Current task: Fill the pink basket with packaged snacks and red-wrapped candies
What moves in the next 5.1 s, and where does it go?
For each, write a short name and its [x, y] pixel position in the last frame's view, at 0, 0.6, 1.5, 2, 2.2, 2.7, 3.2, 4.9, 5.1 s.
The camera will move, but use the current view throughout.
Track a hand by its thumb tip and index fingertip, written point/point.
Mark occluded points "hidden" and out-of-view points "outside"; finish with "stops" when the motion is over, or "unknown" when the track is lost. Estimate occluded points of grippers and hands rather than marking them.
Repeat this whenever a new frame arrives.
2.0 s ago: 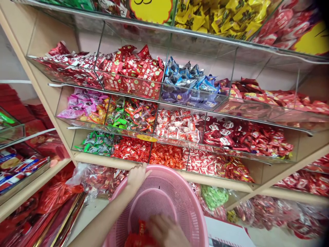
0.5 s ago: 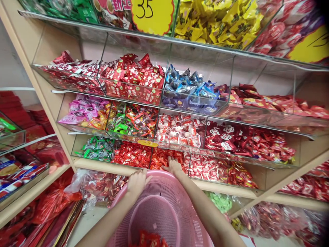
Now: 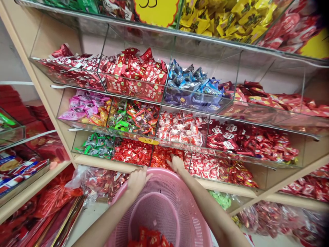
pink plastic basket: [157, 216] [157, 219] [156, 225] [156, 221] [156, 221] [156, 223] [156, 222] stops
handful of red-wrapped candies: [171, 160] [176, 155] [150, 238] hidden hidden hidden hidden hidden hidden
right hand: [167, 160]/[170, 157] [173, 153]/[175, 153] outside/[153, 241] outside outside outside [152, 228]/[156, 237] unknown

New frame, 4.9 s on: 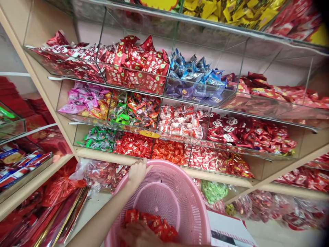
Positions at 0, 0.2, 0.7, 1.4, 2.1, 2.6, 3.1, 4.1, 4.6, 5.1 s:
handful of red-wrapped candies: hidden hidden hidden hidden hidden hidden hidden [168, 153] [170, 152] [177, 148]

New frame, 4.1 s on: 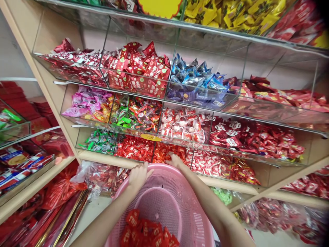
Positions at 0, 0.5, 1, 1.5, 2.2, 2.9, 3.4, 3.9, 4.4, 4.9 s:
handful of red-wrapped candies: [169, 157] [171, 156] [178, 152] [141, 218] hidden hidden hidden hidden hidden hidden
right hand: [165, 162]/[166, 155] [169, 158]/[169, 153] [174, 150]/[173, 148] [141, 230]/[137, 221] outside/[130, 245] unknown

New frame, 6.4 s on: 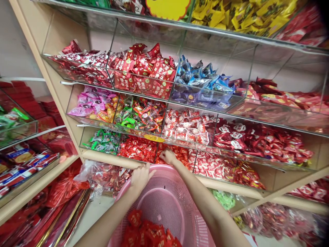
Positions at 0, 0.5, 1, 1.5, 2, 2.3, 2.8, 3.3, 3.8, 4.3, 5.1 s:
right hand: [161, 156]/[161, 157] [161, 153]/[161, 155] [163, 148]/[164, 151] [161, 152]/[163, 155] [176, 150]/[179, 149] [173, 153]/[181, 148] [172, 154]/[179, 149] [173, 157]/[179, 150] [175, 157]/[179, 151] [176, 155]/[179, 151] [178, 149]/[180, 149]

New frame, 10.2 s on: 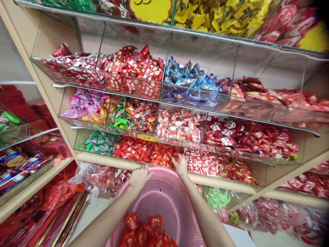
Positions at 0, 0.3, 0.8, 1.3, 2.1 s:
right hand: [174, 157]/[174, 155] [174, 155]/[175, 154] [173, 156]/[174, 154] [171, 164]/[171, 161] unknown

